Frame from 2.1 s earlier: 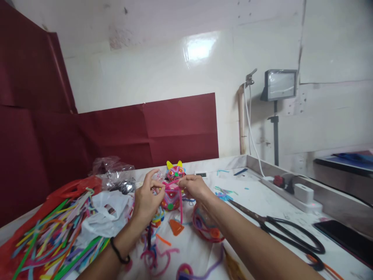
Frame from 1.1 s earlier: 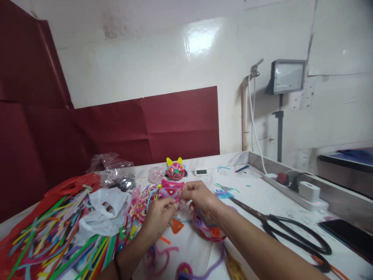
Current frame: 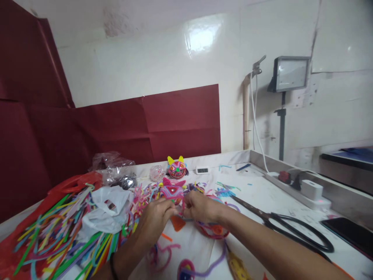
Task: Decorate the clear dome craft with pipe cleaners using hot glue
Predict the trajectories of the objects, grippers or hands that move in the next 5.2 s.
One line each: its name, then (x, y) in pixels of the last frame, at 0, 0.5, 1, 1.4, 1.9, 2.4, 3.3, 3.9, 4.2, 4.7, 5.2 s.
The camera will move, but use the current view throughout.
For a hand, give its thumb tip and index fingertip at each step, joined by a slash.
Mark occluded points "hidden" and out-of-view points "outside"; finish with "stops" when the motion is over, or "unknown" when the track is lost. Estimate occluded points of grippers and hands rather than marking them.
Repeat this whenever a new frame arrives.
pink pipe cleaner: (182, 205) (179, 207) (178, 204) (177, 205) (174, 192) (172, 185) (175, 184) (176, 189) (179, 189) (187, 202) (196, 225)
left hand: (174, 210)/(177, 217) (171, 205)/(168, 198) (171, 209)/(172, 200) (170, 208)/(172, 203) (166, 195)/(168, 201) (167, 189)/(167, 197) (167, 185)/(169, 190) (172, 188)/(172, 194) (178, 191)/(175, 187) (194, 212)/(191, 218) (197, 220)/(194, 227)
right hand: (187, 214)/(191, 214) (188, 213)/(193, 214) (186, 223)/(192, 221) (186, 224)/(190, 223) (177, 202)/(179, 199) (176, 192)/(178, 189) (178, 196)/(180, 193) (177, 192)/(178, 191) (184, 192)/(185, 195) (194, 199)/(195, 202) (204, 227)/(212, 229)

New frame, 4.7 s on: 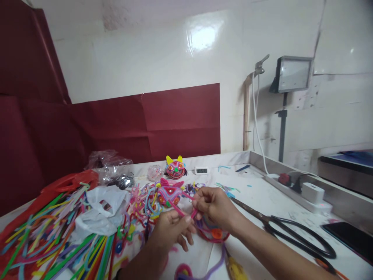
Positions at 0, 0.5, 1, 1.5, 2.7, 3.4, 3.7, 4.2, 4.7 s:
pink pipe cleaner: (185, 204) (194, 229) (204, 253) (206, 242) (220, 220) (214, 194) (220, 198) (219, 197) (215, 201)
left hand: (193, 215)/(190, 221) (196, 224)/(192, 231) (201, 238)/(201, 251) (207, 245)/(204, 256) (214, 225)/(217, 218) (201, 206)/(203, 201) (209, 212)/(208, 204) (195, 201)/(196, 202) (196, 206)/(202, 209)
right hand: (193, 201)/(194, 204) (203, 231)/(211, 233) (217, 268)/(215, 263) (218, 239)/(210, 250) (227, 222)/(227, 232) (219, 196)/(220, 201) (224, 199)/(227, 205) (224, 196)/(231, 206) (222, 201)/(227, 211)

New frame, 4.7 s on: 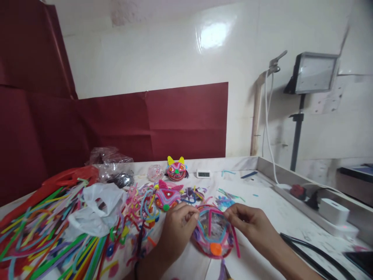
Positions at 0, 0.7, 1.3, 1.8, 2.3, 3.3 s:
pink pipe cleaner: (216, 211) (218, 211) (219, 210) (220, 210) (216, 207) (210, 203)
left hand: (194, 214)/(201, 219) (191, 212)/(197, 215) (195, 214)/(201, 219) (192, 211)/(198, 211) (198, 219)/(200, 214) (197, 215)/(197, 218)
right hand: (223, 212)/(228, 224) (225, 213)/(234, 224) (226, 214)/(234, 225) (227, 214)/(234, 224) (226, 210)/(234, 223) (216, 204)/(221, 213)

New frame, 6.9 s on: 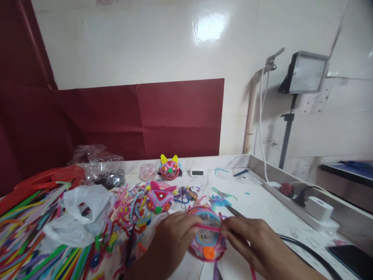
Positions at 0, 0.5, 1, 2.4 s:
pink pipe cleaner: (211, 229) (204, 213) (201, 211) (201, 214)
left hand: (194, 223)/(201, 225) (181, 209)/(187, 210) (184, 214)/(191, 216) (185, 220)/(193, 221)
right hand: (222, 231)/(224, 242) (213, 209)/(214, 218) (211, 206)/(209, 213) (213, 208)/(213, 216)

